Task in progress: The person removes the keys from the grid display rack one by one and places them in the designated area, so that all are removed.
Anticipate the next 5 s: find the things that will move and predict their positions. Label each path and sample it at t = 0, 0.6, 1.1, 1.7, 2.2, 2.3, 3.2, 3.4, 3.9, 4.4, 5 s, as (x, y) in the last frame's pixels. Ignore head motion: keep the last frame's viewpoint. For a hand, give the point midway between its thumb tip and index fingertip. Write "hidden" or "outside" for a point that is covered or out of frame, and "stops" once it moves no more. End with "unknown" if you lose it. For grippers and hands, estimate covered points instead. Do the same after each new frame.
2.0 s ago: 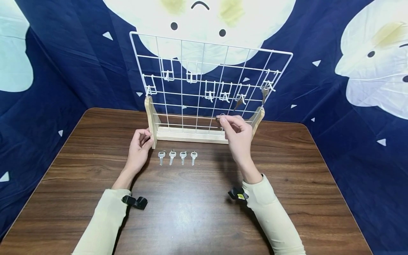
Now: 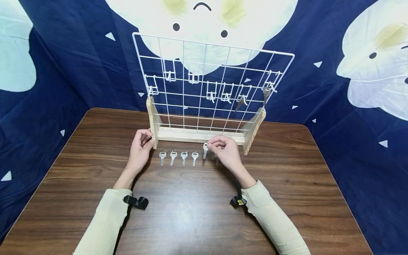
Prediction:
silver key: (205, 150) (204, 155) (205, 156) stops
right hand: (202, 145) (201, 151) (201, 154) (201, 153) (201, 154) (201, 153) (200, 155) (200, 154) (200, 154) (201, 148) (207, 139)

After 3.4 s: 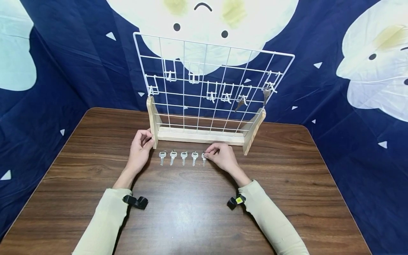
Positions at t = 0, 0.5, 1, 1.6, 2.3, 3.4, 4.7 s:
right hand: (200, 154) (200, 154) (201, 148) (207, 139) (214, 130) (233, 112) (234, 108)

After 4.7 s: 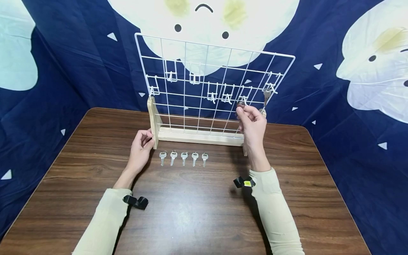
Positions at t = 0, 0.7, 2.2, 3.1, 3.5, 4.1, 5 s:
silver key: (241, 106) (243, 106) (241, 114) (239, 124) (237, 129) (232, 139) (224, 146)
right hand: (234, 109) (236, 106) (236, 112) (234, 118) (234, 123) (228, 133) (220, 141)

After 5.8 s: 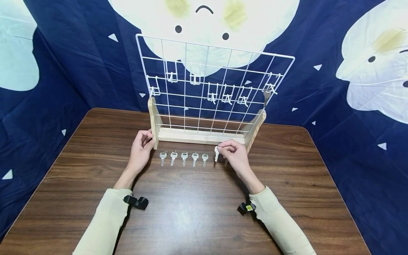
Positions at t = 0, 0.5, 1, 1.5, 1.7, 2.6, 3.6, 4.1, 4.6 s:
silver key: (217, 152) (214, 157) stops
right hand: (213, 148) (211, 153) (210, 156) (210, 156) (210, 157) (210, 157) (209, 157) (209, 157) (211, 153)

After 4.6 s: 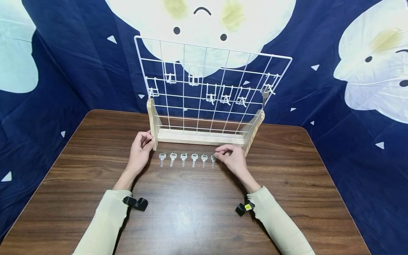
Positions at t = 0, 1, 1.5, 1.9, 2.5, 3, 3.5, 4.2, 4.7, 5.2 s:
right hand: (210, 153) (218, 142) (226, 133) (234, 126) (247, 112) (260, 104) (263, 97) (261, 93) stops

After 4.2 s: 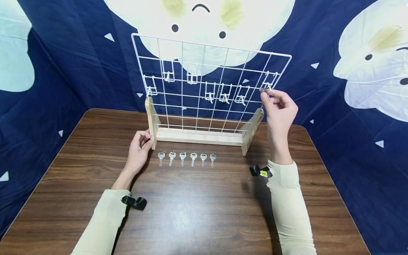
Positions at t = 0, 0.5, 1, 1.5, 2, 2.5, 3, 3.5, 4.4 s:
silver key: (265, 91) (265, 90) (269, 90) (271, 93) (268, 100) (258, 114) (249, 125) (242, 134) (236, 143)
right hand: (260, 92) (259, 92) (262, 91) (264, 95) (264, 100) (254, 111) (245, 122) (239, 131) (233, 140)

